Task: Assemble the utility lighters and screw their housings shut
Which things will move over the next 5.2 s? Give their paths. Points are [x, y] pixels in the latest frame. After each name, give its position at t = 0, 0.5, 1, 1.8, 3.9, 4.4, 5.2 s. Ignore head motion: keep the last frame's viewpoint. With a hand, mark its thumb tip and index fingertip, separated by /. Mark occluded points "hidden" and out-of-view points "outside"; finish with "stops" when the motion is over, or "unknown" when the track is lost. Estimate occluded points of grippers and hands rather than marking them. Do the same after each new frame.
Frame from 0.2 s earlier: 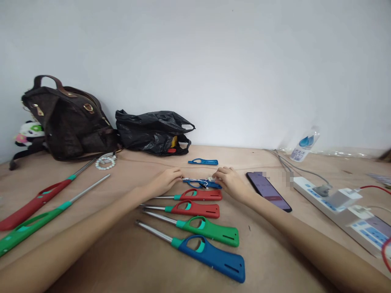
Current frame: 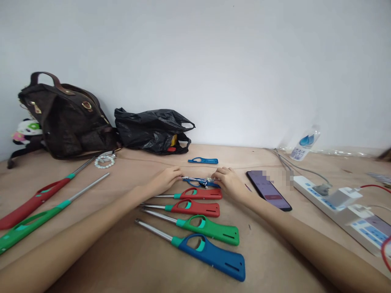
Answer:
right hand: [215, 181]/[212, 180] [213, 181]/[211, 182] [214, 182]/[212, 183] [213, 181]/[211, 183] [204, 181]/[203, 182] [204, 182]/[203, 183] [205, 187]/[204, 185]

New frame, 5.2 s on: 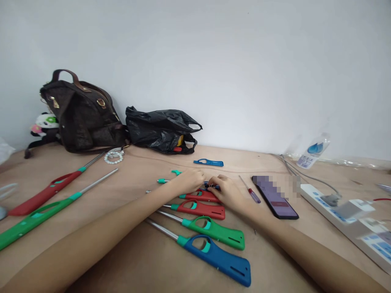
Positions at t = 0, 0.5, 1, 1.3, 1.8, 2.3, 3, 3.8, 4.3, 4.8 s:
left hand: [201, 182]/[204, 182] [200, 181]/[201, 182] [197, 181]/[201, 183] [197, 181]/[203, 184] [197, 181]/[202, 183] [200, 181]/[203, 183] [179, 173]/[182, 173] [187, 179]/[189, 185] [190, 180]/[191, 185] [177, 173]/[182, 173]

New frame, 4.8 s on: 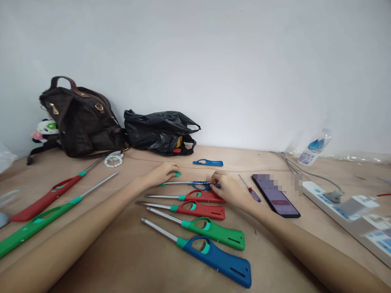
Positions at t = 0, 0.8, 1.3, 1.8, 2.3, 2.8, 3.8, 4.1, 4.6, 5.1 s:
small teal trigger: [177, 174] [201, 181] [204, 183] stops
left hand: [176, 174]/[181, 174] [197, 181]/[199, 185] [200, 183]/[205, 184] [201, 183]/[205, 185] [201, 182]/[205, 185] [201, 183]/[205, 186] [199, 182]/[205, 186] [198, 182]/[205, 186] [198, 180]/[205, 183] [199, 179]/[205, 183]

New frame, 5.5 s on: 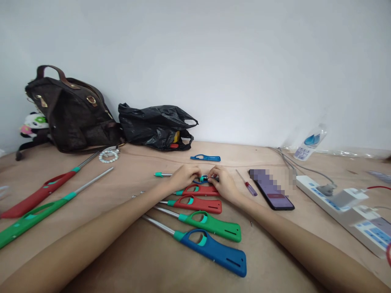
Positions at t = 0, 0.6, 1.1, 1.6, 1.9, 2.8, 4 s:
blue lighter housing cover half: [206, 158] [206, 158] [203, 157] [209, 158] [207, 163] [201, 174] [202, 177]
lighter mechanism with metal nozzle: [191, 177] [190, 177] [193, 176] [190, 177] [190, 176] [181, 174] [181, 176]
left hand: [195, 175]/[200, 180] [194, 182]/[201, 184] [192, 180]/[198, 183] [187, 169]/[191, 169] [183, 176]/[187, 175] [188, 174]/[190, 172] [186, 177]/[188, 176]
right hand: [211, 180]/[209, 180] [211, 182]/[207, 184] [211, 159]/[209, 155] [218, 161]/[216, 161] [212, 170]/[210, 166] [205, 178]/[205, 173] [204, 181]/[204, 176]

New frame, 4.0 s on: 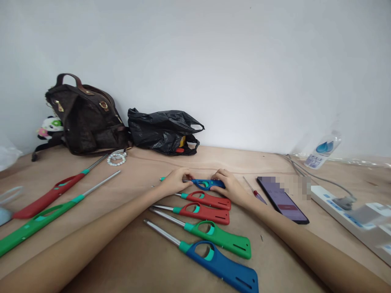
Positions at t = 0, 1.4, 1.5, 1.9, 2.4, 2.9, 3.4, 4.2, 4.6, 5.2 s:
blue lighter housing base half: [209, 186] [214, 188] [214, 188] [211, 181] [211, 180] [215, 177] [238, 184] [238, 193] [219, 185] [207, 178]
blue lighter housing cover half: [209, 183] [214, 185] [214, 185] [211, 179] [211, 178] [215, 175] [239, 182] [239, 191] [219, 183] [208, 176]
lighter mechanism with metal nozzle: [187, 181] [186, 181] [185, 179] [187, 174] [182, 170] [199, 169] [201, 171] [187, 188] [180, 183] [169, 172]
left hand: [192, 182]/[194, 181] [192, 180]/[195, 184] [191, 181]/[193, 183] [193, 178]/[196, 178] [198, 175]/[203, 179] [205, 174]/[210, 169] [184, 168]/[181, 167] [197, 191]/[198, 198] [194, 187]/[191, 191] [185, 177]/[187, 176]
right hand: [211, 187]/[211, 182] [219, 188]/[214, 186] [219, 188]/[216, 187] [221, 186]/[216, 181] [212, 187]/[211, 183] [212, 181]/[215, 180] [220, 183]/[225, 182] [222, 188]/[217, 193] [227, 191]/[226, 184] [272, 233]/[267, 238]

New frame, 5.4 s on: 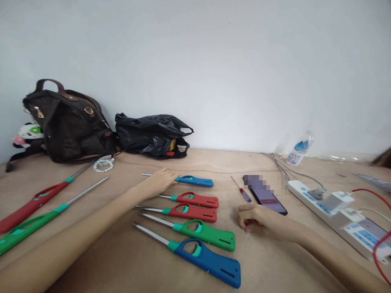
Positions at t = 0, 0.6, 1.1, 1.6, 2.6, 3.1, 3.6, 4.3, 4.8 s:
small screwdriver with purple-red handle: [242, 191] [242, 191] [242, 191] [240, 190] [238, 189] [229, 174] [216, 167] [211, 169] [198, 175]
tiny dark screw: [246, 230] [234, 207] [210, 174] hidden hidden hidden hidden hidden hidden
left hand: [176, 182]/[179, 179] [197, 183]/[201, 181] [209, 187]/[209, 179] stops
right hand: [253, 227]/[251, 235] [242, 213]/[237, 216] [215, 182]/[214, 184] [210, 183]/[207, 185] [245, 184]/[245, 186] [234, 175]/[233, 175] [219, 160]/[222, 161] [215, 164]/[217, 165] [207, 174]/[205, 172]

